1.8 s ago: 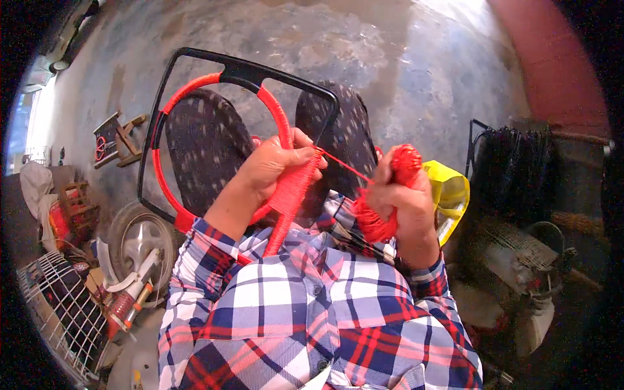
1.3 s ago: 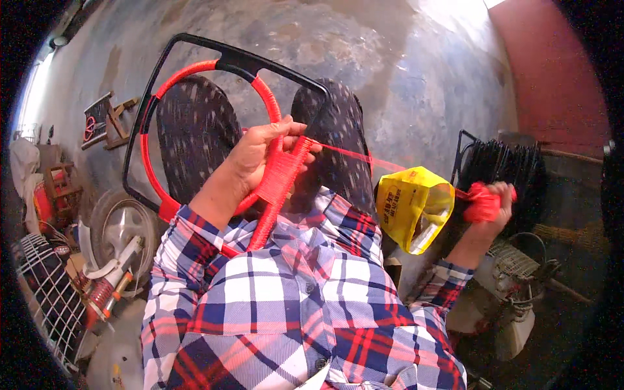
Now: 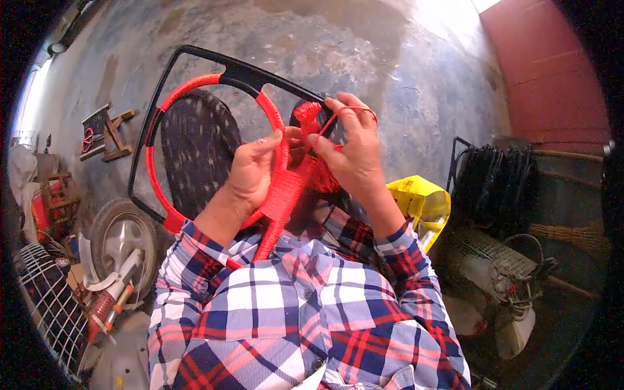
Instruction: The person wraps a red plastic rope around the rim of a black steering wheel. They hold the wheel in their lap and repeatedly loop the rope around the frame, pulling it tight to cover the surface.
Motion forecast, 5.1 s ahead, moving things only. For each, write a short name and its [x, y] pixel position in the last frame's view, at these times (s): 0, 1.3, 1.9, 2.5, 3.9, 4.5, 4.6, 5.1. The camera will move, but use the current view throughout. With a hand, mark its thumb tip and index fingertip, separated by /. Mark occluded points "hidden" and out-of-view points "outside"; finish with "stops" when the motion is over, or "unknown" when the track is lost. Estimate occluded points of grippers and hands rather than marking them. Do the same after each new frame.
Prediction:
bundle of red plastic rope: [316, 151] [374, 181] [364, 189] [373, 182] [305, 124] [444, 192] [400, 178] [360, 182]
left hand: [274, 129]/[302, 131] [305, 150]/[309, 161] [299, 146]/[304, 153] [297, 145]/[301, 148] [285, 131]/[309, 133] [301, 146]/[305, 153] [302, 147]/[306, 153] [307, 161]/[304, 149]
right hand: [318, 136]/[332, 102] [361, 172]/[354, 161] [346, 194]/[358, 201] [360, 171]/[365, 172] [334, 153]/[339, 141] [462, 161]/[461, 156] [396, 164]/[401, 144] [339, 182]/[346, 173]

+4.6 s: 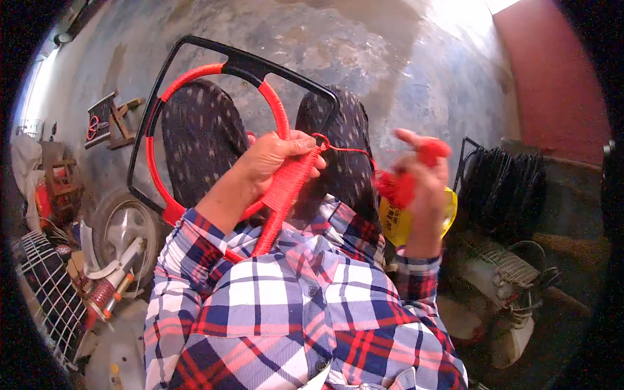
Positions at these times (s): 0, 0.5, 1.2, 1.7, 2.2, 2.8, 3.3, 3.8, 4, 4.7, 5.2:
bundle of red plastic rope: [409, 174] [369, 177] [484, 206] [349, 195] [328, 159] [344, 110] [421, 197] [398, 175] [365, 167] [392, 193] [384, 172]
left hand: [309, 138]/[314, 145] [315, 152]/[312, 140] [298, 129]/[311, 135] [287, 119]/[318, 127] [286, 116]/[317, 117] [278, 117]/[303, 113] [301, 130]/[318, 139] [303, 134]/[319, 140] [301, 133]/[319, 135] [296, 130]/[309, 136] [285, 122]/[306, 133]
right hand: [405, 160]/[412, 140] [347, 176]/[355, 167] [516, 189]/[510, 195] [354, 211]/[343, 185] [339, 142]/[359, 100] [351, 108]/[362, 89] [427, 174]/[421, 173] [384, 155]/[384, 152] [345, 169]/[354, 169] [382, 174]/[386, 182] [376, 156]/[385, 142]

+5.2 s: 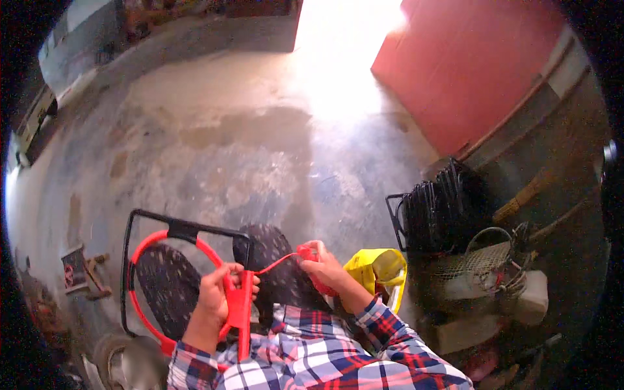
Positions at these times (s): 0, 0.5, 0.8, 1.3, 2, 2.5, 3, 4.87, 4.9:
bundle of red plastic rope: [316, 270] [290, 241] [284, 241] [235, 239] [263, 257] [392, 243] [292, 274] [283, 284] [278, 279]
left hand: [224, 263]/[242, 267] [216, 264]/[222, 254] [217, 264]/[220, 248] [219, 266]/[237, 255] [230, 269]/[245, 265] [240, 268]/[253, 274] [238, 270]/[249, 270] [221, 262]/[242, 256] [221, 262]/[243, 256]
right hand: [303, 261]/[308, 247] [247, 259]/[242, 249] [245, 265]/[240, 259] [267, 255]/[269, 232] [288, 261]/[279, 246] [413, 222]/[399, 225] [277, 273]/[275, 269] [280, 285]/[269, 252] [276, 280]/[268, 242]

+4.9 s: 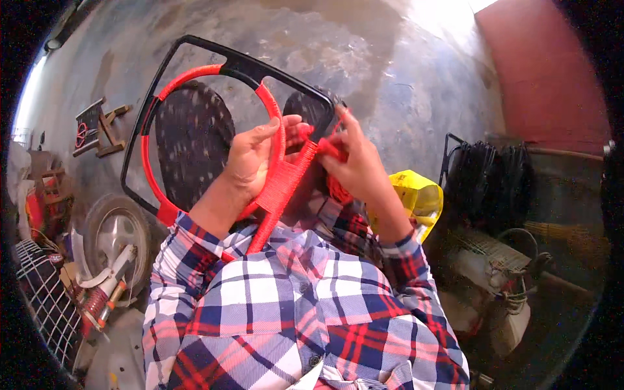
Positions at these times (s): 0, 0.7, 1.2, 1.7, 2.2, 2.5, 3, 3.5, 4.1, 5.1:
bundle of red plastic rope: [332, 163] [310, 144] [315, 148] [311, 143] [318, 145] [314, 142] [317, 141] [318, 143] [317, 140] [342, 117]
right hand: [330, 162]/[336, 116] [307, 129]/[313, 104] [329, 126]/[322, 95] [329, 122]/[316, 89] [317, 117]/[317, 89] [307, 125]/[317, 92] [310, 124]/[316, 100] [326, 125]/[336, 114] [314, 118]/[318, 102] [367, 117]/[384, 97]

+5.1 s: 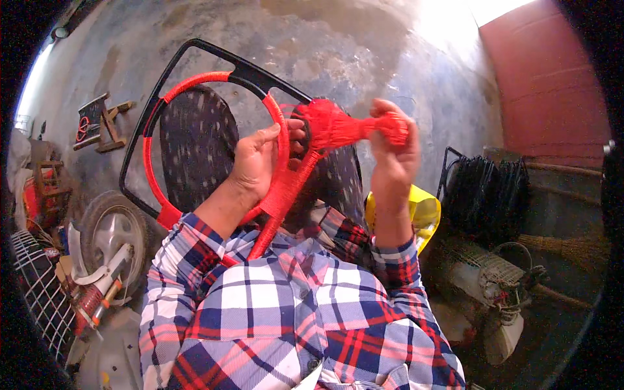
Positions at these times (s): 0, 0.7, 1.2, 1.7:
bundle of red plastic rope: [347, 128] [368, 174] [374, 212] [380, 203]
left hand: [278, 126]/[301, 125] [308, 149]/[312, 152] [303, 147]/[312, 140] [301, 149]/[310, 141]
right hand: [371, 129]/[388, 110] [353, 159]/[354, 150] [359, 215]/[364, 215] [406, 176]/[400, 190]

